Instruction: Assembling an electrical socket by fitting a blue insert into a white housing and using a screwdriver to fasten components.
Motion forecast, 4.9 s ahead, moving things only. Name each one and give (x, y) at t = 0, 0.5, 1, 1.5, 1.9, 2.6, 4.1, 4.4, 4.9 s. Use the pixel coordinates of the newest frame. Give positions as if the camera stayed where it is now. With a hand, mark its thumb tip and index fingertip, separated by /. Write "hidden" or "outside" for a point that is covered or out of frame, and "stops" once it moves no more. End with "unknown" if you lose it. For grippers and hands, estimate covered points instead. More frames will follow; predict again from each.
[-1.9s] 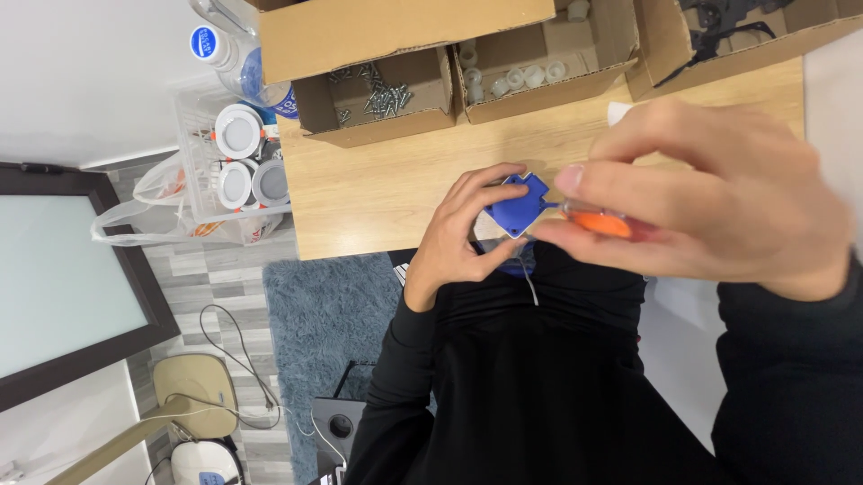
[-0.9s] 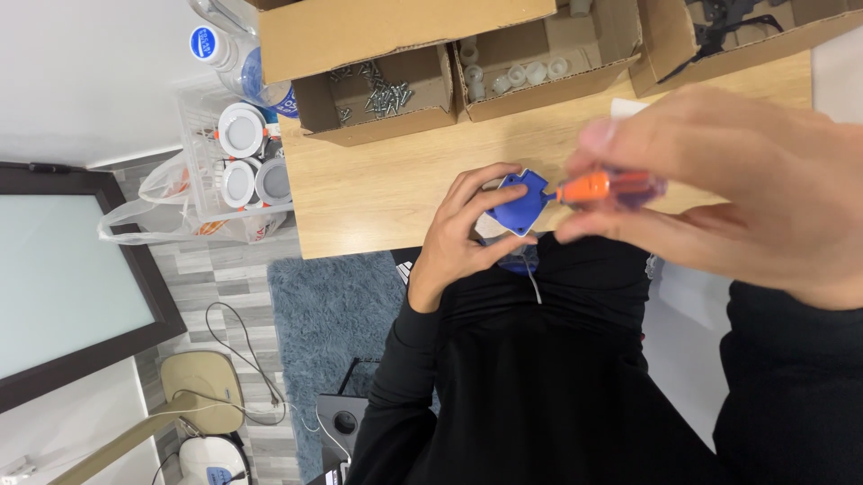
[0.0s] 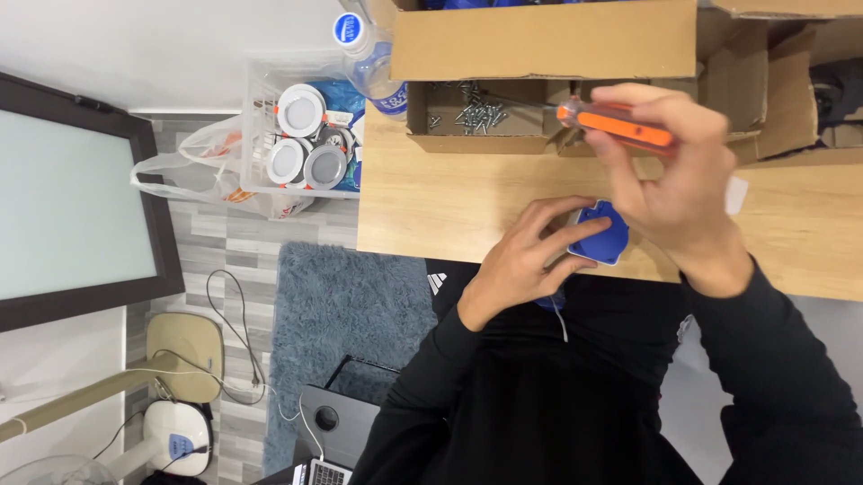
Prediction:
orange-handled screwdriver: (577, 115) (575, 101) (641, 118) (692, 131) (762, 195) (760, 220) (762, 257) (738, 263) (744, 260)
blue and white socket: (599, 233) (597, 233) (603, 235) (603, 243) (603, 243) (603, 243) (590, 245) stops
small metal screw: (624, 232) (626, 228) (629, 224) (629, 233) (629, 233) (629, 233) (604, 224) stops
small metal screw: hidden (473, 93) (515, 101) (523, 114) (526, 184) (534, 215) (626, 260) (634, 262) (633, 261)
left hand: (595, 265)/(604, 225) (591, 261)/(604, 224) (590, 263)/(605, 224) (594, 274)/(593, 214) (524, 215)/(516, 168) (537, 225)/(541, 205) (582, 279)/(602, 238) (590, 284)/(599, 224) (590, 284)/(599, 223)
right hand: (591, 129)/(653, 107) (590, 113)/(644, 87) (670, 129)/(749, 117) (749, 135)/(831, 129) outside/(844, 163) outside/(853, 187) (829, 257)/(825, 198) (781, 290)/outside (700, 240)/outside

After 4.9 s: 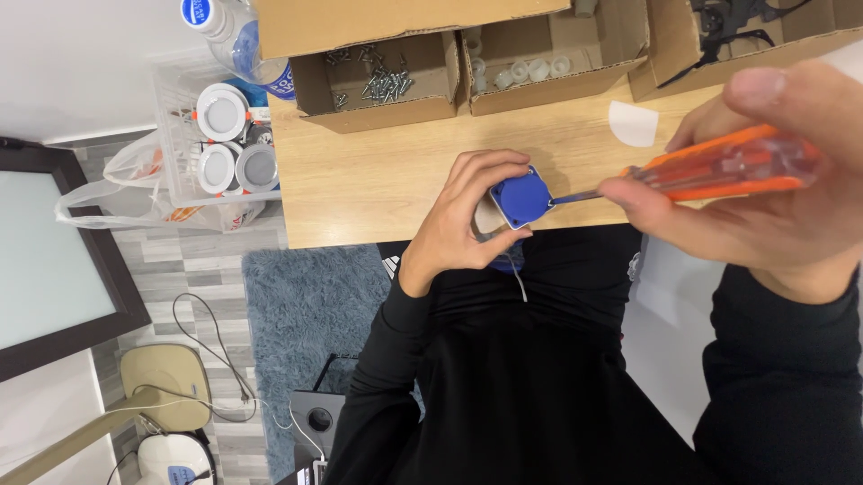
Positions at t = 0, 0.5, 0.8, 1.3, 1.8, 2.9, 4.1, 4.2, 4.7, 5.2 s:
orange-handled screwdriver: (654, 181) (642, 206) (640, 193) (645, 198) (638, 188) (636, 193) (633, 193) (631, 196) stops
right hand: (616, 169)/(748, 87) (686, 220)/(649, 187) (633, 209)/(702, 137) (676, 218)/(701, 159) (611, 202)/(688, 140) (598, 207)/(659, 140) (637, 215)/(640, 152) (674, 227)/(612, 157) (573, 186)/(646, 151) (666, 227)/(618, 167)

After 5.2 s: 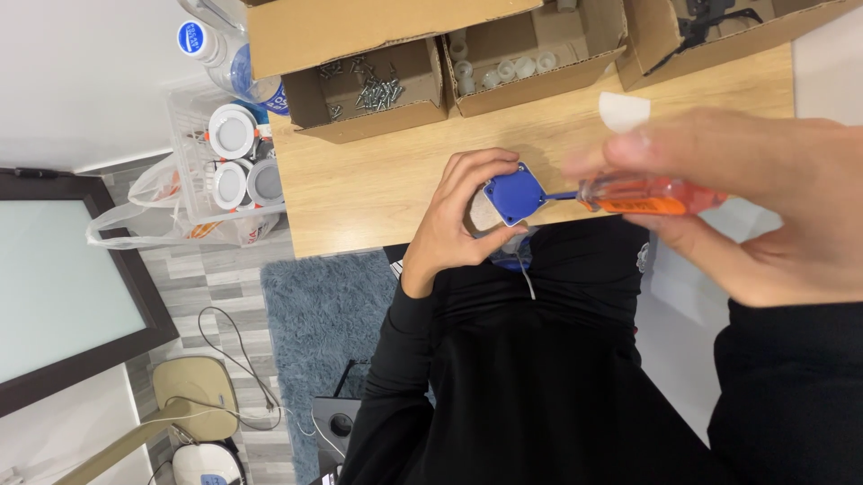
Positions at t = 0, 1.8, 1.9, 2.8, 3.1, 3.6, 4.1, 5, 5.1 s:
orange-handled screwdriver: (607, 194) hidden (616, 129) (633, 101) (685, 178) (721, 217) (756, 220) (735, 239) (738, 219)
small metal screw: (520, 168) hidden hidden (483, 194) stops
small metal screw: hidden hidden hidden (423, 85) (456, 163) (476, 213) (479, 222) (483, 217) (481, 210)
left hand: (528, 233)/(518, 169) (523, 217)/(511, 173) (523, 218)/(514, 176) (466, 197)/(440, 158) (450, 197)/(428, 154) (474, 223)/(466, 207) (476, 230)/(465, 222) (479, 211)/(471, 200) (481, 208)/(471, 198)

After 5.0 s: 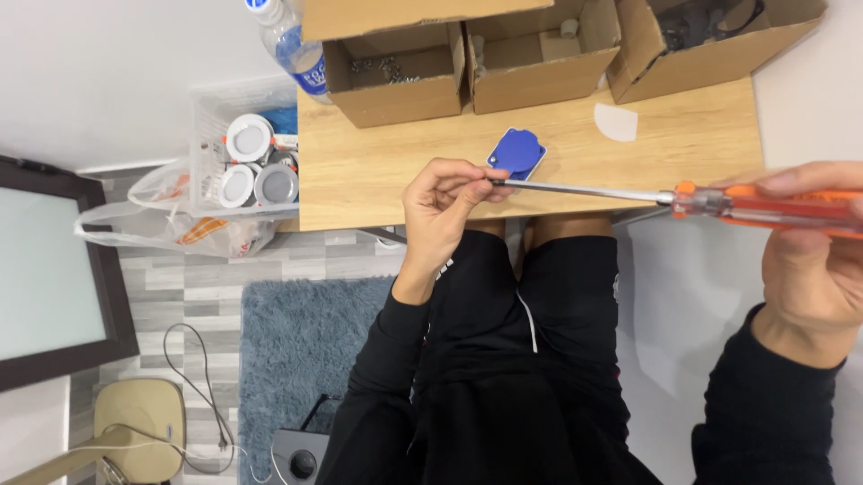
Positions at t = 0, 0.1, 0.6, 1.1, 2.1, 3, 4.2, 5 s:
orange-handled screwdriver: (694, 201) (697, 187) (657, 138) (637, 94) (608, 93) (613, 99) (608, 99) (604, 101)
small metal screw: (494, 159) (494, 159) (499, 169) (504, 178) stops
small metal screw: (489, 179) (488, 176) (522, 195) (538, 160) stops
left hand: (484, 185)/(478, 175) (486, 184)/(479, 174) (501, 187)/(531, 138) (522, 206)/(534, 149) stops
right hand: (796, 237)/(835, 188) (792, 213)/(786, 161) (744, 103)/(775, 31) (690, 66)/outside (577, 108)/outside (548, 109)/(642, 3) (629, 122)/outside (622, 131)/(624, 8)

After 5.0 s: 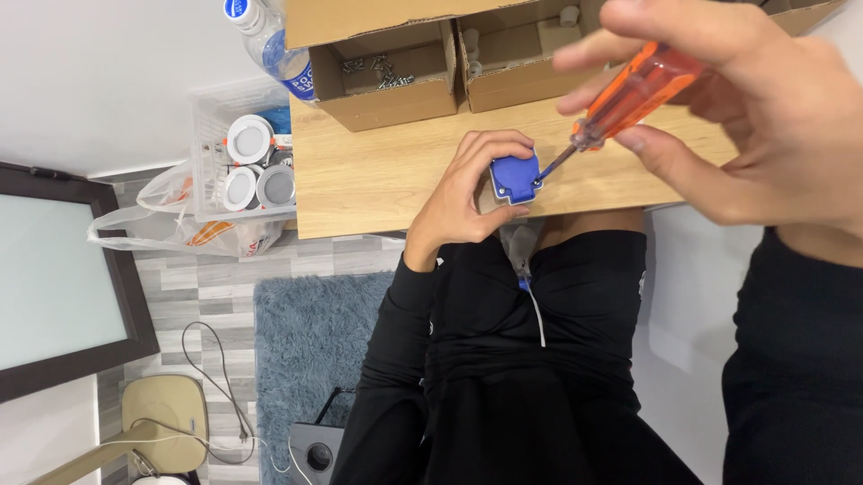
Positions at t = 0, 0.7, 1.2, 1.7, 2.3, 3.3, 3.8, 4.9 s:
orange-handled screwdriver: (604, 119) (604, 122) (594, 122) (593, 122) (591, 122) (591, 115) (664, 89) (468, 63)
left hand: (524, 218)/(530, 159) (522, 220)/(529, 160) (520, 219)/(529, 159) (521, 220)/(530, 160) (517, 218)/(528, 159) (527, 220)/(536, 163) (528, 223)/(533, 155) (544, 219)/(533, 148)
right hand: (626, 146)/(621, 20) (529, 130)/(608, 33) (575, 135)/(597, 29) (604, 132)/(592, 19) (525, 110)/(601, 18) (563, 106)/(620, 28) (755, 69)/(756, 8) (491, 89)/(506, 70)

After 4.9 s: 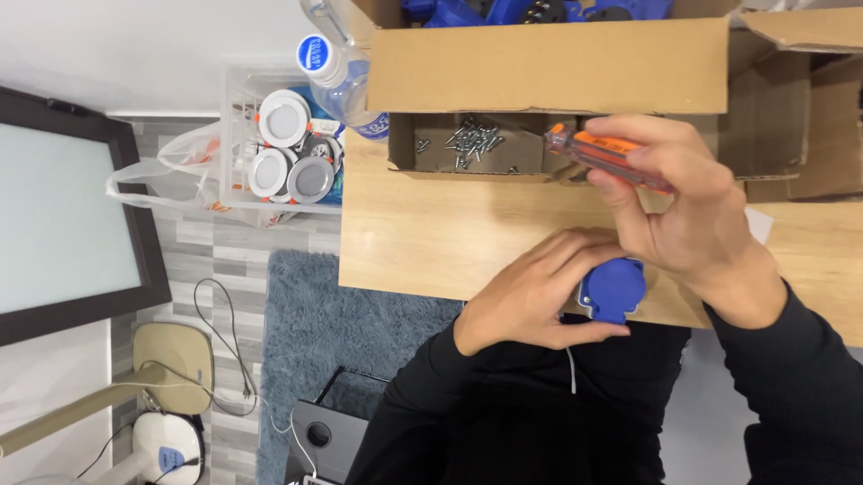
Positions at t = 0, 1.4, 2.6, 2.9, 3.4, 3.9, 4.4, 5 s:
orange-handled screwdriver: (573, 143) (809, 345) outside outside (838, 330) (805, 288) (828, 342) (802, 314)
blue and white socket: (612, 290) (608, 295) (604, 281) (603, 271) (602, 271) stops
small metal screw: (587, 299) (584, 305) (581, 293) (578, 278) (575, 273) stops
small metal screw: hidden (627, 312) (626, 307) (620, 298) (613, 301) (609, 302) stops
small metal screw: hidden (530, 270) (643, 360) (695, 325) (692, 364) (678, 339) (694, 378) (679, 352)
left hand: (621, 334)/(625, 251) (531, 258)/(529, 217) (619, 320)/(610, 260) (618, 301)/(614, 256) (606, 305)/(611, 254) (602, 308)/(610, 256) (596, 309)/(608, 254) (596, 313)/(610, 256)
right hand: (592, 176)/(622, 168) outside outside outside outside (770, 252)/outside (801, 345)/outside (739, 292)/outside

